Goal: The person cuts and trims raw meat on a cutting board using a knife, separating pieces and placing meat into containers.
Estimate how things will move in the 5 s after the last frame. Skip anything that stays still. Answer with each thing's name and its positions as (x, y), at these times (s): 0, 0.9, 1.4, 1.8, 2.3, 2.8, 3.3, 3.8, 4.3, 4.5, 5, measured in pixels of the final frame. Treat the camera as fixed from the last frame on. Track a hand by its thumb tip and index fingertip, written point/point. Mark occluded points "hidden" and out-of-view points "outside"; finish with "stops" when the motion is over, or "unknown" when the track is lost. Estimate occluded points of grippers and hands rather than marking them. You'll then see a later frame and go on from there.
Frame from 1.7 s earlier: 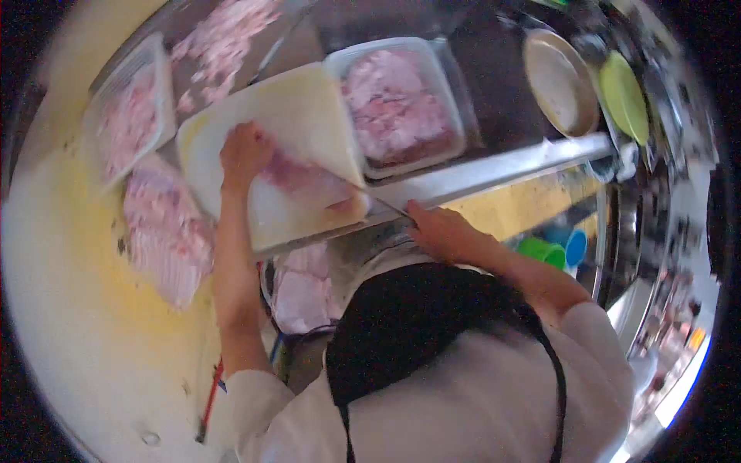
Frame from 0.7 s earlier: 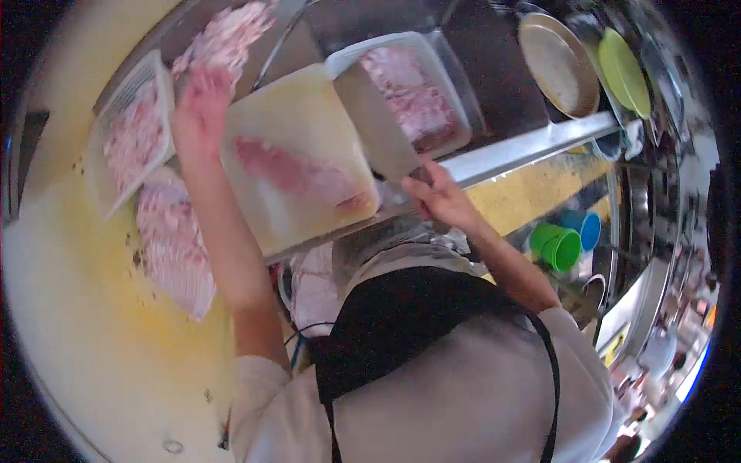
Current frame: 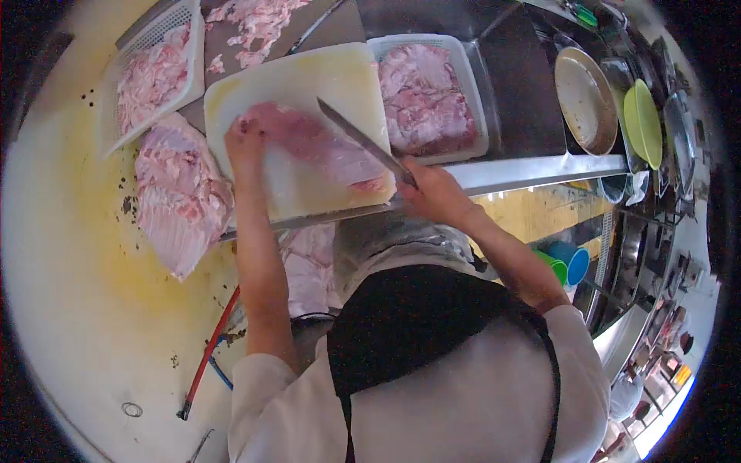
steel cleaver: (368, 144) (354, 162) (438, 137) (456, 146) (404, 142) (497, 114) (484, 122) (371, 158) (395, 125) (378, 140) (342, 152)
long lean meat strip: (313, 141) (281, 135) (277, 135) (277, 135) (285, 138) (330, 106) hidden hidden hidden hidden hidden
fatty meat chunk: hidden hidden hidden hidden hidden hidden hidden (170, 183) (297, 111) (312, 124) (316, 119)
small red meat offcut: (369, 185) (369, 185) (350, 167) (372, 129) hidden hidden hidden hidden hidden hidden hidden
left hand: (258, 119)/(260, 120) (289, 144)/(287, 140) (358, 172)/(349, 167) (372, 133)/(372, 123) (234, 119)/(219, 118) (348, 52)/(322, 29) (202, 120)/(195, 110) (179, 179)/(171, 173) (278, 111)/(275, 111) (277, 151)/(271, 144) (282, 156)/(275, 153)
right hand: (401, 186)/(404, 168) (407, 209)/(409, 195) (464, 199)/(465, 194) (471, 193)/(472, 192) (441, 192)/(444, 181) (499, 163)/(498, 157) (493, 174)/(491, 170) (413, 200)/(415, 185) (422, 175)/(423, 160) (419, 190)/(419, 175) (380, 197)/(385, 184)

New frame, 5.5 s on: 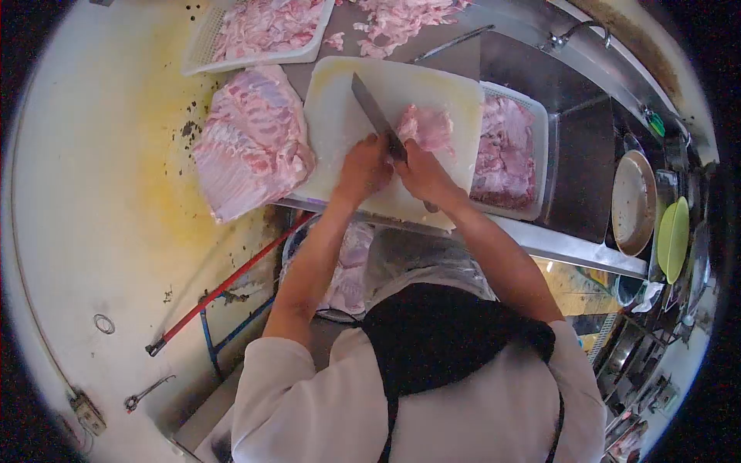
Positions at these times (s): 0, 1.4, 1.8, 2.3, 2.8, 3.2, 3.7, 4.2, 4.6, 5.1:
steel cleaver: (379, 118) (449, 173) (415, 142) (426, 182) (365, 118) (457, 222) (487, 208) (513, 180) (485, 185) (480, 172)
fatty meat chunk: (425, 128) (404, 131) (415, 134) (400, 133) (404, 131) (402, 135) (408, 133) (402, 133) (410, 123) hidden
pale fat trimming: hidden hidden hidden hidden (373, 151) (339, 141) hidden hidden hidden hidden
left hand: (387, 163)/(386, 150) (394, 140)/(380, 124) (391, 146)/(387, 141) (375, 154)/(372, 153) (379, 152)/(377, 147) (324, 128)/(335, 130) (397, 128)/(391, 108) (456, 148)/(458, 143) (422, 125)/(408, 118) (380, 128)/(383, 129)
right hand: (401, 166)/(408, 157) (464, 227)/(465, 218) (427, 196)/(431, 190) (449, 231)/(450, 220) (387, 163)/(393, 146) (485, 265)/(491, 254) (505, 259)/(509, 251) (519, 233)/(522, 230) (504, 236)/(506, 221) (498, 224)/(499, 208)

